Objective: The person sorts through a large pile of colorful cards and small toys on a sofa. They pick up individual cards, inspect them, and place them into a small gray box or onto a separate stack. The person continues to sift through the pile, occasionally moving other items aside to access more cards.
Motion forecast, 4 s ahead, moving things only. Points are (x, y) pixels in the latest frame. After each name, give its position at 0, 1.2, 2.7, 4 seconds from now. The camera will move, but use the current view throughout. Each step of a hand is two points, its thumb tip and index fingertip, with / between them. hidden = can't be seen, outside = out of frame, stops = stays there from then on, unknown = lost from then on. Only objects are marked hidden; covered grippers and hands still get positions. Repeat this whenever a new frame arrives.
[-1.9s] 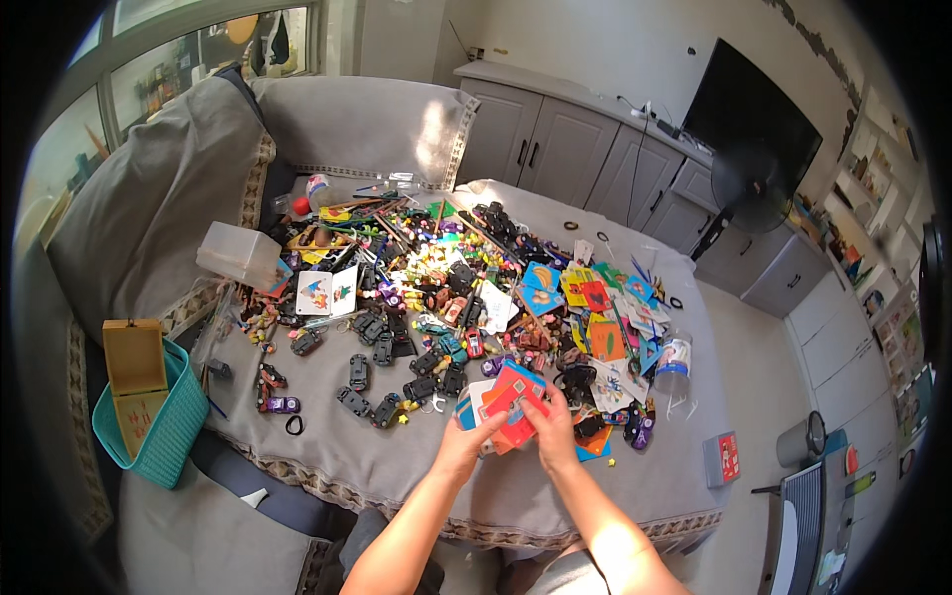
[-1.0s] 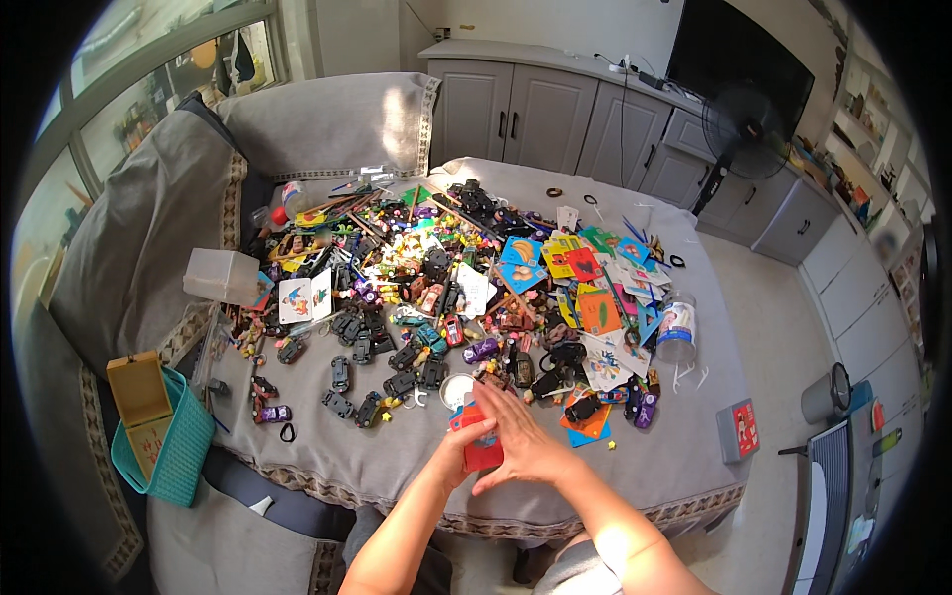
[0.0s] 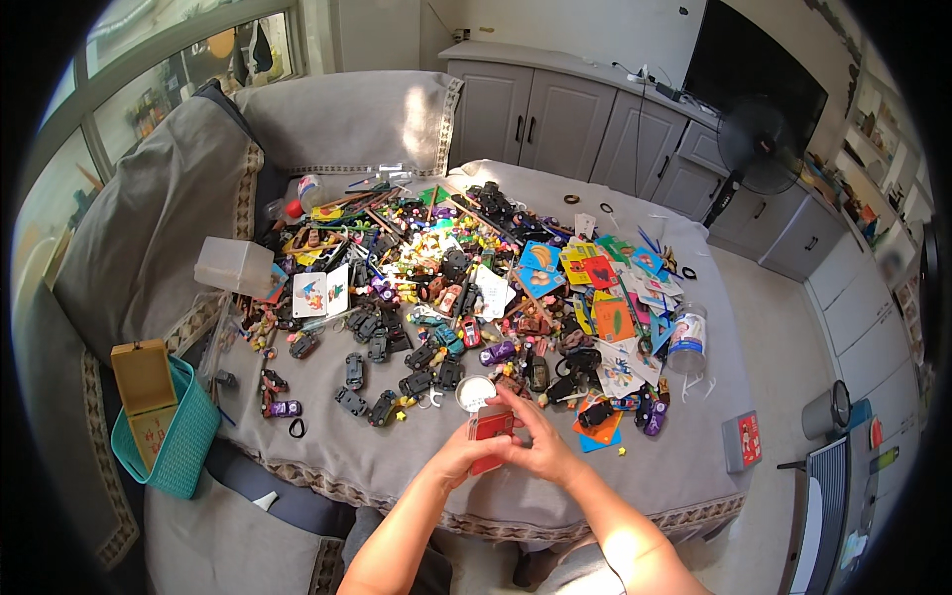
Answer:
stack of colorful picture cards: (489, 437) (471, 426) (466, 419) (452, 410)
blue card with orange picture: (538, 278) (538, 278) (535, 274) (448, 407)
white card with printed text: (492, 292) (492, 292) (492, 292) (414, 320)
left hand: (507, 438)/(512, 416) (482, 411)/(484, 390) (475, 402)/(479, 383) (455, 399)/(450, 371)
right hand: (489, 459)/(498, 391) (500, 339)/(498, 315) (534, 298)/(541, 265) (455, 349)/(431, 334)

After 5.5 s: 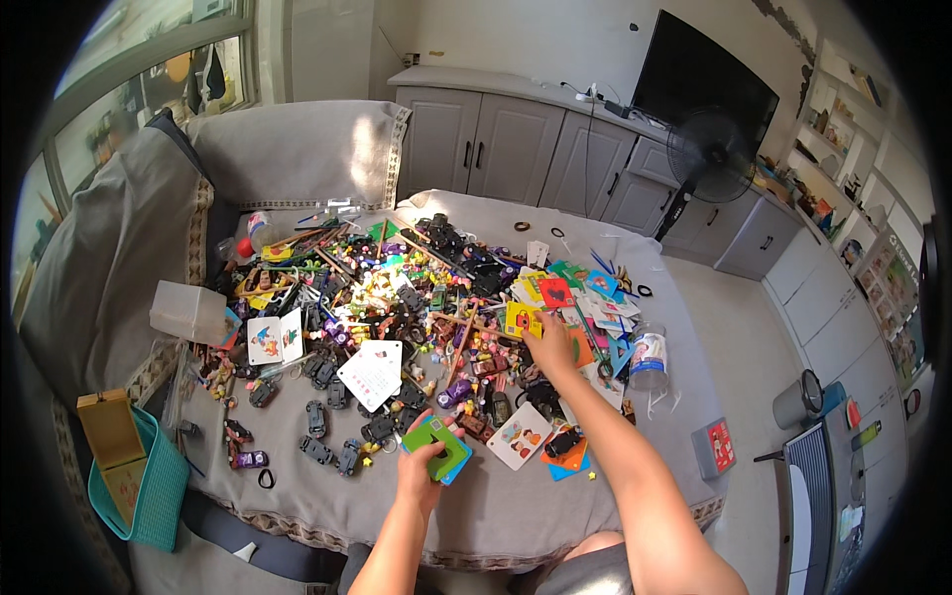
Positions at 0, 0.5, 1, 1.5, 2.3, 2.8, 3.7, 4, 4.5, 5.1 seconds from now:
stack of colorful picture cards: (437, 448) (439, 447) (452, 447) (450, 448) (456, 452) (452, 454) (459, 452) (465, 457) (473, 478) (433, 456)
yellow card with red picture: (524, 320) (504, 325) (550, 344) (572, 313) (526, 302) (562, 311) (524, 431) (470, 455) (479, 480) (438, 457)
orange card with green picture: (579, 347) (579, 347) (566, 329) (554, 313) (517, 315) (550, 326) (510, 455) hidden hidden hidden
left hand: (439, 449)/(430, 411) (445, 448)/(435, 412) (457, 449)/(451, 412) (456, 449)/(448, 411) (465, 453)/(456, 415) (459, 454)/(451, 414) (464, 438)/(460, 418) (471, 452)/(470, 430) (465, 467)/(481, 455) (427, 438)/(436, 424)
right hand: (521, 331)/(537, 313) (507, 323)/(515, 312) (548, 349)/(563, 329) (570, 309)/(571, 302) (525, 303)/(545, 294) (559, 311)/(569, 305) (522, 430)/(541, 396) (472, 472)/(498, 417) (473, 504)/(471, 444) (504, 450)/(528, 403)

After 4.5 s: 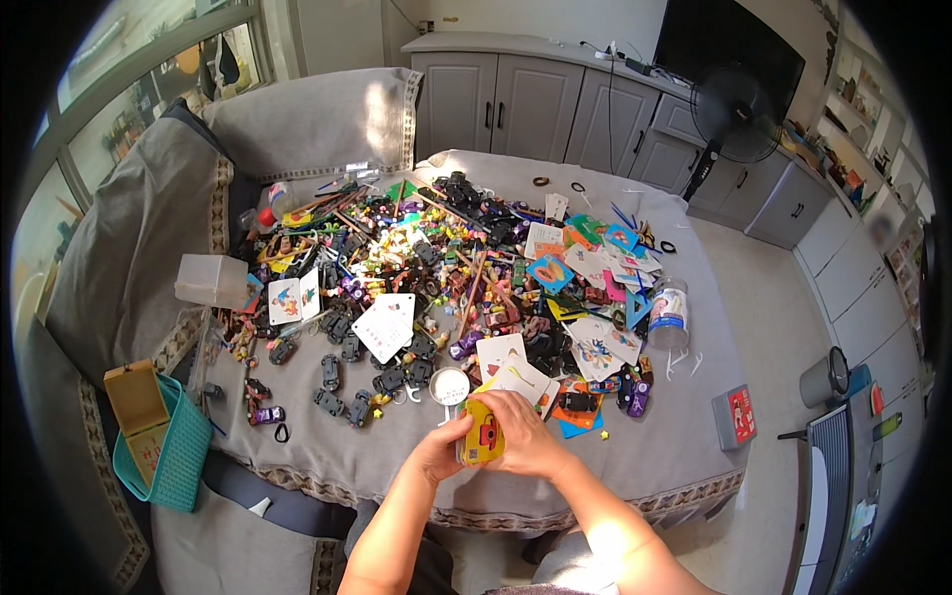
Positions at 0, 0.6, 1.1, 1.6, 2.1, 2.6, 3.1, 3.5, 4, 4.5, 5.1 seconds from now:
stack of colorful picture cards: (479, 431) (440, 407) (445, 407) (442, 405) (447, 409) (452, 411) (456, 409) (445, 404) (452, 408) (475, 406) (474, 430)
yellow card with red picture: (480, 431) (440, 407) (445, 407) (442, 405) (447, 409) (452, 411) (456, 409) (445, 404) (452, 408) hidden hidden
white card with yellow animal picture: (519, 385) (519, 385) (506, 397) (514, 385) (498, 359) (499, 377) (482, 387) (482, 385) (457, 335) stops
yellow card with purple fruit picture: hidden hidden hidden (492, 407) (504, 403) (494, 416) (501, 409) (500, 407) (546, 358) (476, 398) (476, 430)
green picture card: hidden hidden hidden (495, 421) (504, 426) (497, 430) (490, 443) (486, 444) (524, 382) hidden hidden
left hand: (470, 419)/(489, 408) (433, 389)/(446, 376) (444, 392)/(449, 379) (440, 390)/(445, 376) (447, 392)/(452, 381) (454, 395)/(459, 384) (458, 393)/(463, 382) (444, 387)/(449, 374) (445, 388)/(459, 383) (468, 398)/(475, 384) (475, 414)/(485, 395)
right hand: (478, 458)/(476, 395) (511, 403)/(538, 355) (520, 408)/(535, 363) (540, 380)/(546, 374) (514, 408)/(534, 380) (511, 410)/(533, 382) (499, 418)/(518, 398) (494, 414)/(510, 395) (550, 372)/(566, 351) (483, 422)/(495, 383) (467, 465)/(475, 391)

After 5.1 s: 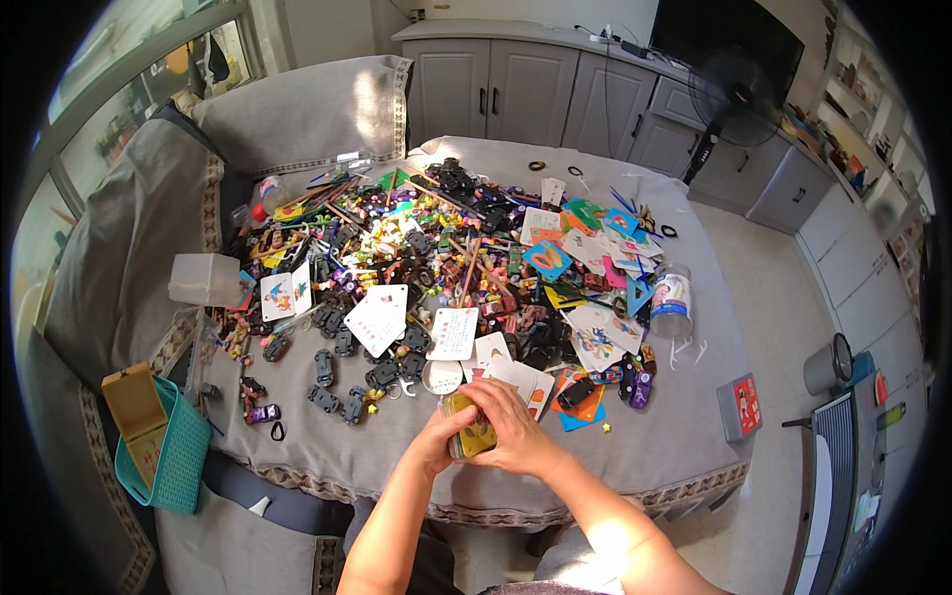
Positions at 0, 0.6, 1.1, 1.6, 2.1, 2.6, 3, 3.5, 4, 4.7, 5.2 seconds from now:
stack of colorful picture cards: (470, 425) (434, 407) (426, 399) (365, 395) (352, 399) (333, 397) (373, 403) (476, 419) (466, 407) (468, 409) (490, 413)
white card with two children pictured: (527, 385) (519, 420) (506, 384) (487, 365) (490, 387) (500, 387) stops
yellow card with purple fruit picture: (472, 425) (434, 407) (426, 399) (365, 395) (351, 399) (329, 399) (368, 405) hidden hidden hidden hidden
orange card with dark figure: hidden hidden hidden hidden hidden (447, 331) (493, 352) (477, 420) (467, 409) (471, 411) (490, 413)
bunch of orange, yellow and blue cards: (580, 403) (580, 403) (580, 403) (580, 403) (580, 403) (580, 403) (580, 403) (580, 403) (580, 403) (565, 394) (542, 386)
black toy car: (576, 393) (576, 393) (576, 393) (576, 393) (576, 393) (576, 393) (576, 393) (576, 393) (576, 393) (556, 389) (553, 390)
left hand: (470, 409)/(481, 389) (437, 393)/(445, 373) (422, 385)/(429, 367) (348, 380)/(355, 364) (336, 381)/(340, 368) (317, 382)/(323, 367) (362, 386)/(369, 370) (476, 405)/(479, 383) (463, 394)/(472, 375) (469, 396)/(475, 376) (496, 402)/(496, 378)
right hand: (464, 461)/(469, 385) (521, 398)/(542, 370) (521, 369)/(528, 360) (523, 364)/(528, 361) (488, 394)/(488, 365) (459, 324)/(467, 315) (524, 349)/(528, 345) (498, 395)/(497, 393) (518, 417)/(514, 399) (563, 396)/(586, 374) (556, 391)/(563, 359)

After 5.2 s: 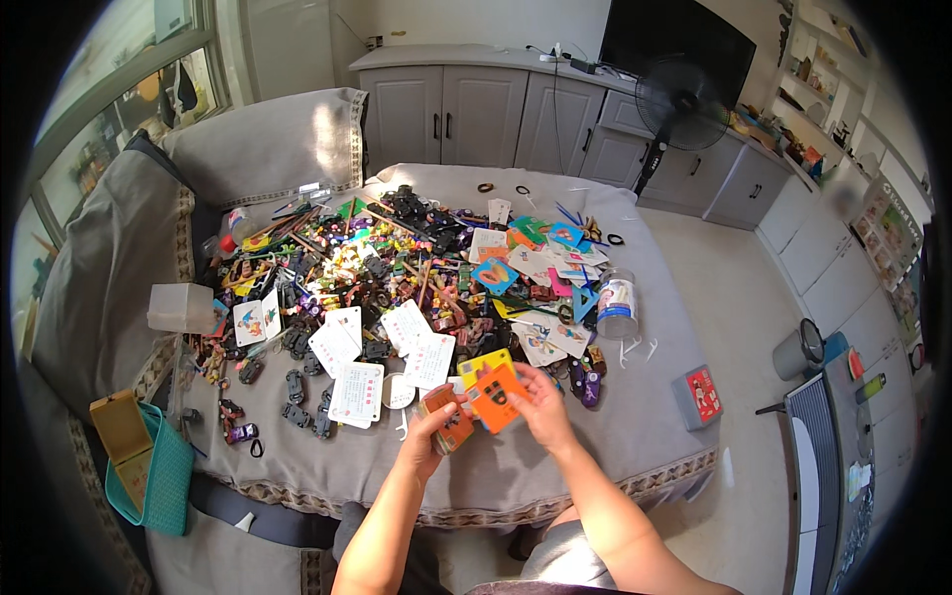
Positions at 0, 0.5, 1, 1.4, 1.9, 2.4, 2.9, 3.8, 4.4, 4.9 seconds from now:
stack of colorful picture cards: (448, 418) (455, 423) (461, 441) (442, 420) (416, 410) (418, 411) (420, 411) (424, 413) (411, 411) (446, 409)
bunch of orange, yellow and blue cards: (495, 391) (457, 420) (465, 445) (445, 420) (419, 410) (421, 411) (422, 411) (425, 414) (413, 411) hidden
blue card with orange and red picture: (494, 274) (494, 274) (494, 274) (494, 274) (491, 263) (494, 261) (491, 303) (461, 410) (467, 396) (448, 404)
left hand: (450, 406)/(451, 387) (452, 414)/(465, 396) (473, 423)/(475, 410) (448, 411)/(454, 397) (421, 401)/(426, 383) (423, 403)/(428, 385) (428, 400)/(434, 388) (428, 402)/(435, 393) (412, 399)/(413, 386) (449, 408)/(449, 393)
right hand: (508, 395)/(513, 365) (461, 441)/(477, 383) (454, 471)/(452, 405) (471, 402)/(475, 342) (490, 275)/(499, 257) (489, 273)/(502, 272) (513, 318)/(509, 315) (470, 412)/(477, 379) (477, 402)/(486, 385) (460, 415)/(463, 382)

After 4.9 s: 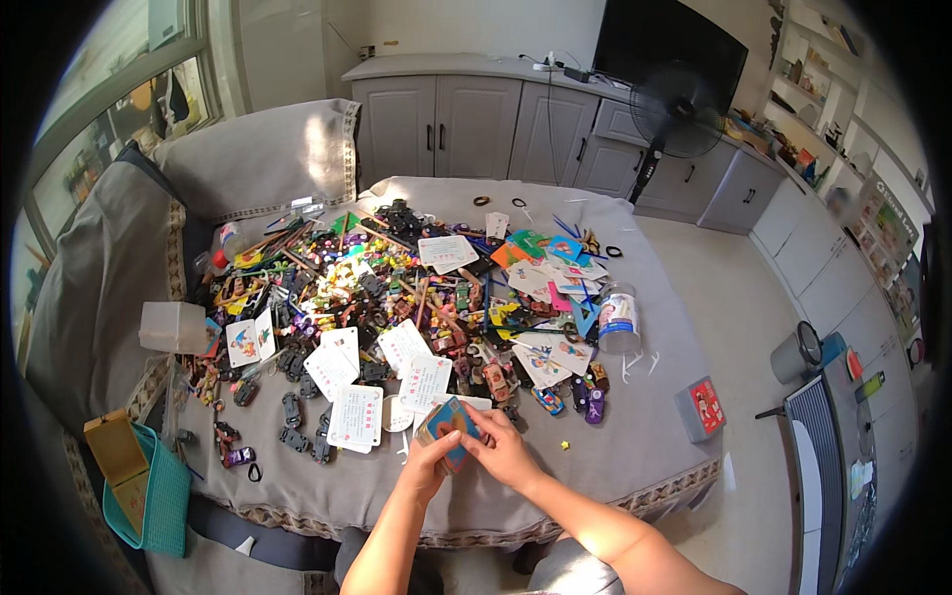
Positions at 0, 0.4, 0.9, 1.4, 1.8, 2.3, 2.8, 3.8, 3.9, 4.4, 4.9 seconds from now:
stack of colorful picture cards: (449, 431) (436, 434) (423, 431) (416, 433) (400, 436) (374, 473) (341, 548) (363, 475) (385, 466) (425, 422) (554, 410)
blue card with orange and red picture: (451, 427) (436, 432) (421, 428) (412, 433) (395, 439) hidden hidden hidden hidden hidden hidden
yellow card with snake picture: (501, 315) (501, 315) (500, 324) (538, 280) (510, 310) (376, 474) (344, 557) (360, 479) (381, 468) (423, 423) (554, 411)
clear plastic lid: hidden hidden hidden hidden hidden (168, 397) (168, 397) (168, 397) (168, 397) (171, 393) (352, 452)
left hand: (453, 432)/(451, 416) (447, 432)/(443, 406) (431, 426)/(428, 402) (425, 426)/(423, 403) (407, 430)/(408, 405) (360, 469)/(378, 440) (342, 535)/(359, 521) (228, 426)/(192, 406) (209, 424)/(170, 402) (185, 426)/(186, 431) (338, 508)/(341, 504)
right hand: (463, 437)/(465, 404) (491, 388)/(496, 368) (506, 326)/(528, 315) (542, 300)/(539, 266) (518, 304)/(523, 287) (387, 464)/(383, 430) (357, 579)/(310, 524) (364, 481)/(365, 452) (387, 471)/(390, 444) (430, 421)/(434, 403) (566, 413)/(564, 397)

